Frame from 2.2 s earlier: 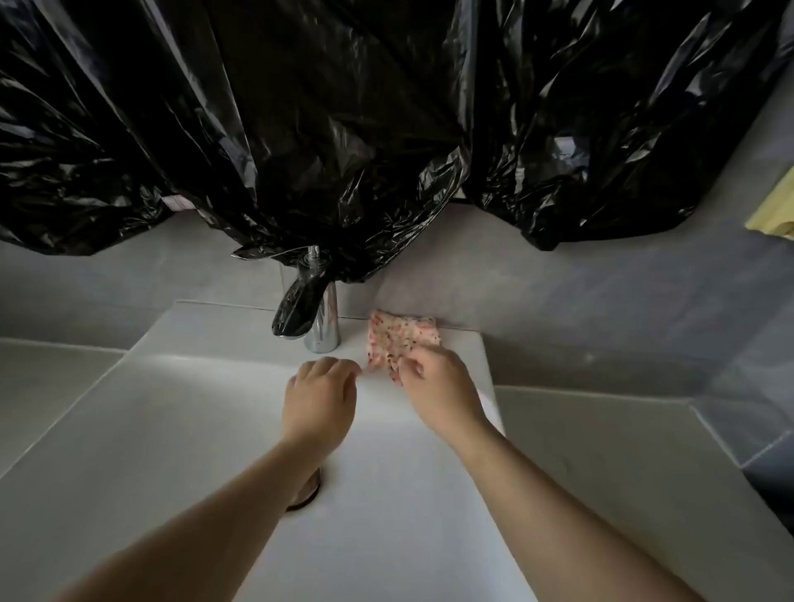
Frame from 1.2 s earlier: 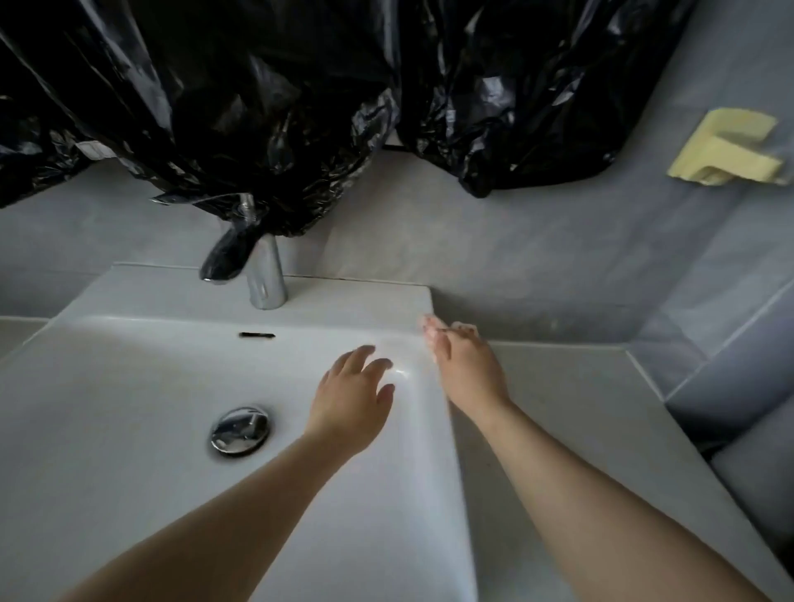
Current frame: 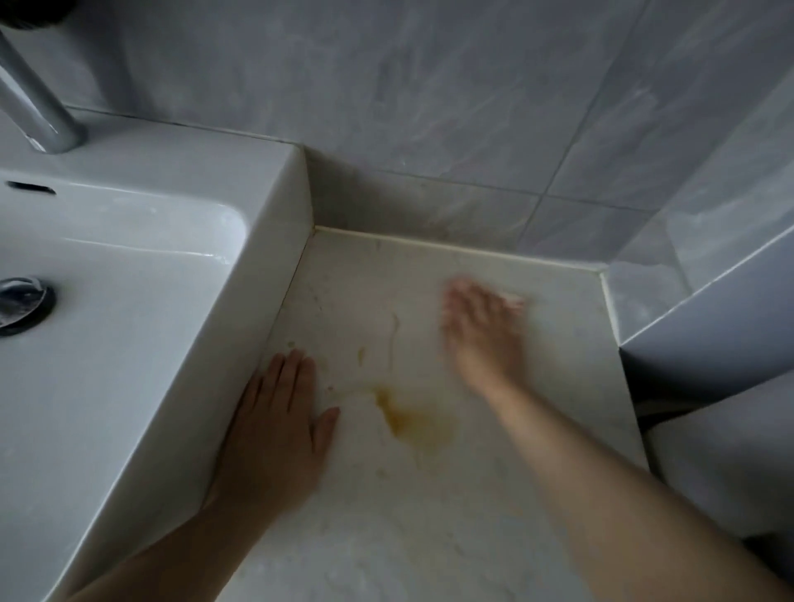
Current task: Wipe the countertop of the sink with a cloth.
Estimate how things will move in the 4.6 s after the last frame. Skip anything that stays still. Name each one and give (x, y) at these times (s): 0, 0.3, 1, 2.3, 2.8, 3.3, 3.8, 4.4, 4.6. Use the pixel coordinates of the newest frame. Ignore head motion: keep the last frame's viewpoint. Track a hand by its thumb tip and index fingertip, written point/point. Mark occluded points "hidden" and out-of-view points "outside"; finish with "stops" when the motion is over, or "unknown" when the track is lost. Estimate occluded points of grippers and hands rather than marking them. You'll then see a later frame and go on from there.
pink patterned cloth: (486, 310) (518, 281) (577, 290) (588, 335) (598, 357) (562, 361) (454, 361) (381, 372) (479, 348)
left hand: (329, 395)/(297, 374) (328, 395)/(297, 373) (330, 393)/(298, 372) (328, 409)/(298, 376) (329, 409)/(299, 375) (327, 409)/(298, 375) (317, 438)/(287, 406) (309, 464)/(279, 428) (309, 465)/(280, 427)
right hand: (447, 317)/(448, 293) (464, 278)/(484, 258) (542, 291)/(558, 272) (548, 336)/(557, 314) (563, 358)/(571, 331) (515, 386)/(524, 354) (413, 380)/(422, 343) (347, 402)/(348, 354) (441, 356)/(451, 321)

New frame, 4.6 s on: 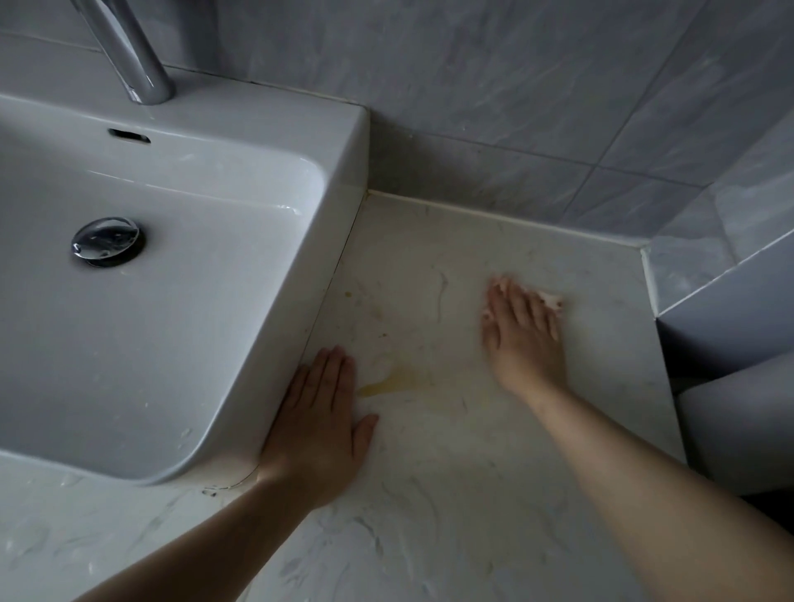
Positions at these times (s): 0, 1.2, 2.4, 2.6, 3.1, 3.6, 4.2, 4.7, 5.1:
pink patterned cloth: (522, 309) (604, 346) (608, 448) (655, 384) (629, 387) (605, 387) (557, 389) (520, 373) (352, 356)
left hand: (368, 397)/(336, 367) (359, 407)/(333, 371) (359, 417)/(325, 388) (361, 418)/(326, 387) (362, 421)/(331, 384) (360, 426)/(333, 378) (350, 484)/(326, 427) (313, 539)/(315, 461) (311, 538)/(309, 471)
right hand: (487, 314)/(495, 284) (567, 340)/(571, 316) (572, 470)/(564, 428) (616, 381)/(616, 357) (590, 382)/(601, 355) (571, 391)/(581, 364) (509, 391)/(520, 365) (456, 377)/(467, 350) (331, 371)/(336, 328)

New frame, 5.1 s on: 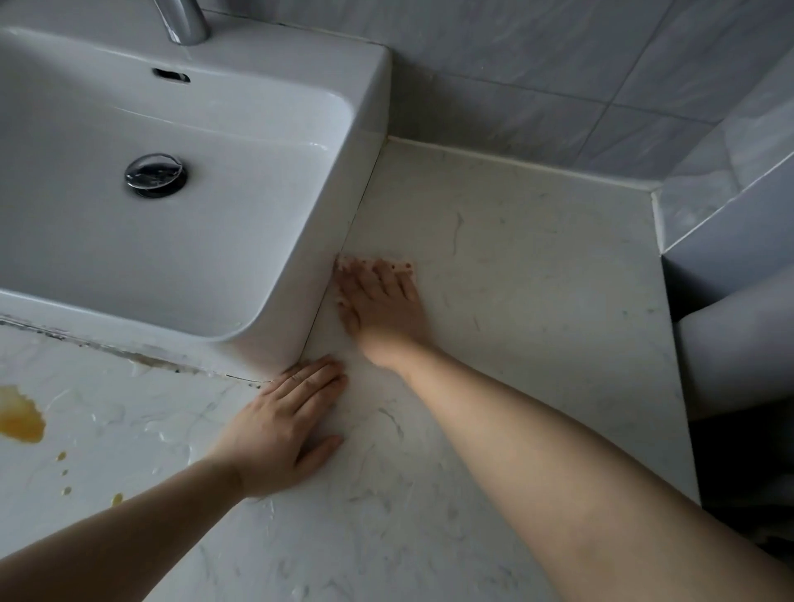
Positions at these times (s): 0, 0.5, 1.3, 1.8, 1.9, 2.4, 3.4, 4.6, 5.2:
pink patterned cloth: (375, 282) (466, 287) (599, 374) (647, 400) (540, 390) (609, 404) (456, 425) (456, 433) (636, 511)
left hand: (343, 421)/(338, 375) (343, 422)/(341, 369) (352, 411)/(339, 370) (359, 414)/(339, 366) (358, 413)/(338, 366) (358, 412)/(337, 366) (278, 467)/(281, 406) (251, 466)/(241, 384) (275, 456)/(243, 380)
right hand: (356, 293)/(360, 258) (427, 295)/(434, 264) (552, 376)/(565, 348) (578, 398)/(591, 370) (491, 402)/(507, 368) (533, 407)/(546, 374) (427, 445)/(443, 409) (426, 456)/(444, 411) (572, 508)/(591, 459)

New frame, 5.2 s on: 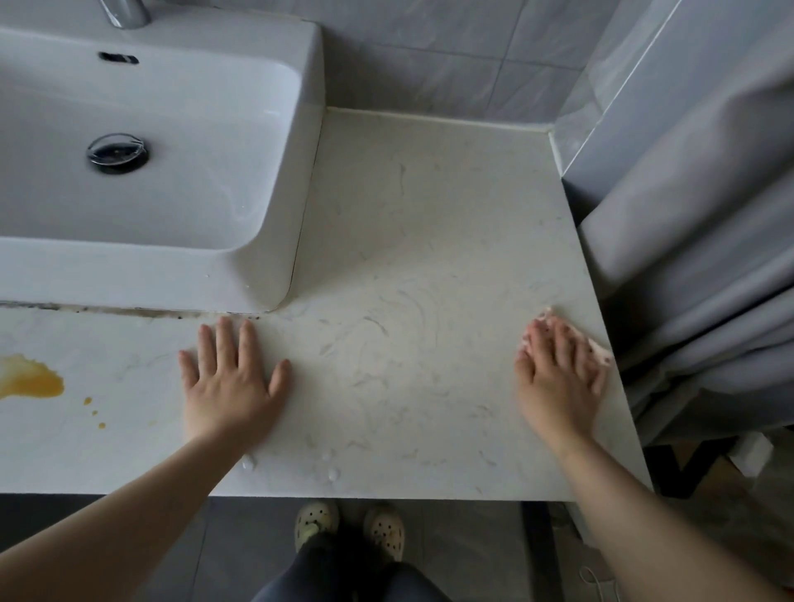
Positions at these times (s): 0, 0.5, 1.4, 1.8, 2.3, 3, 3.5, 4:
pink patterned cloth: (564, 346) (539, 361) (280, 360) (371, 361) (375, 354) (268, 364) (203, 353) (253, 362)
left hand: (286, 361)/(241, 316) (280, 352)/(241, 315) (135, 405)/(138, 316) (130, 415)/(135, 323) (146, 405)/(134, 328) (95, 401)/(107, 327) outside/(8, 318) (25, 415)/(49, 340)
right hand: (521, 355)/(530, 326) (503, 376)/(511, 336) (222, 377)/(253, 345) (312, 358)/(352, 327) (330, 363)/(364, 332) (201, 369)/(247, 324) (145, 357)/(207, 322) (195, 355)/(236, 323)

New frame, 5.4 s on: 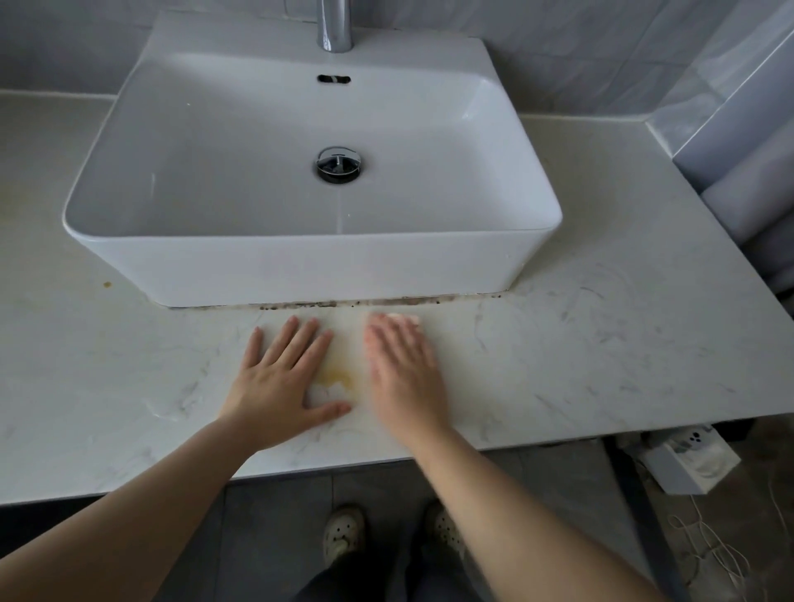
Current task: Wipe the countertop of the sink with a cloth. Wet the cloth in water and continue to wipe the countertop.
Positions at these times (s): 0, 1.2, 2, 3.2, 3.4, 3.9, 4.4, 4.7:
pink patterned cloth: (395, 336) (440, 319) (399, 341) (348, 271) (340, 171) (318, 167) (328, 221) (366, 343)
left hand: (347, 398)/(321, 331) (264, 389)/(229, 326) (284, 374)/(233, 326) (257, 367)/(237, 341) (253, 365)/(236, 344) (251, 367)/(236, 342) (251, 366)/(236, 342) (253, 375)/(235, 339)
right hand: (392, 356)/(399, 324) (409, 337)/(431, 303) (402, 362)/(392, 323) (311, 264)/(332, 274) (333, 194)/(324, 162) (320, 143)/(329, 185) (296, 252)/(317, 224) (364, 321)/(371, 323)

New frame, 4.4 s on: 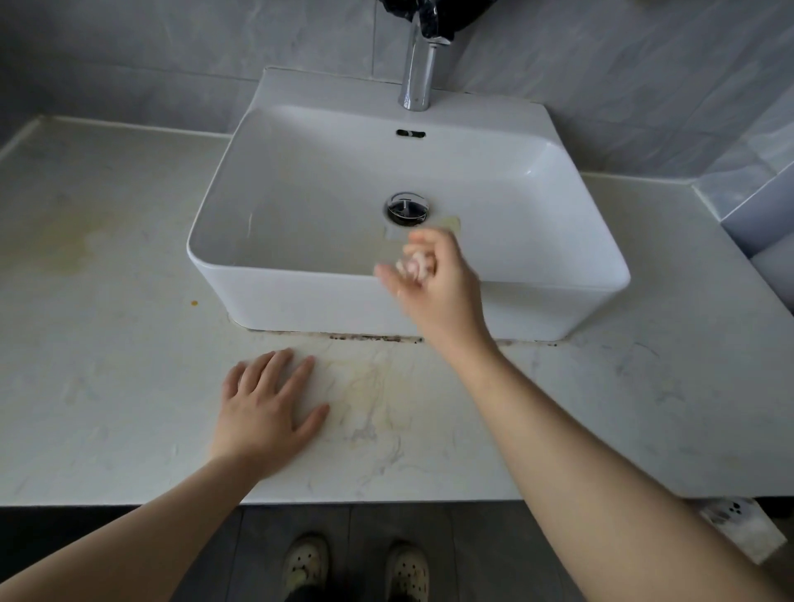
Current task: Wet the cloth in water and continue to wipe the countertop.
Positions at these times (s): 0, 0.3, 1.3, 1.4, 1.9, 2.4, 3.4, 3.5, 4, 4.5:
pink patterned cloth: (417, 266) (433, 381) (526, 365) (585, 374) (625, 395) (555, 373) (344, 376) (346, 373) (305, 373) (237, 383)
left hand: (324, 393)/(303, 367) (321, 401)/(303, 364) (334, 394)/(306, 355) (335, 394)/(306, 351) (337, 391)/(306, 350) (339, 393)/(307, 346) (234, 406)/(233, 346) (235, 405)/(231, 347) (224, 395)/(229, 348) (94, 398)/(119, 351)
right hand: (385, 292)/(405, 268) (432, 360)/(438, 361) (518, 376)/(512, 361) (567, 381)/(572, 371) (603, 392)/(607, 381) (511, 375)/(530, 371) (339, 382)/(349, 363) (327, 380)/(337, 364) (268, 395)/(291, 368) (174, 401)/(216, 371)

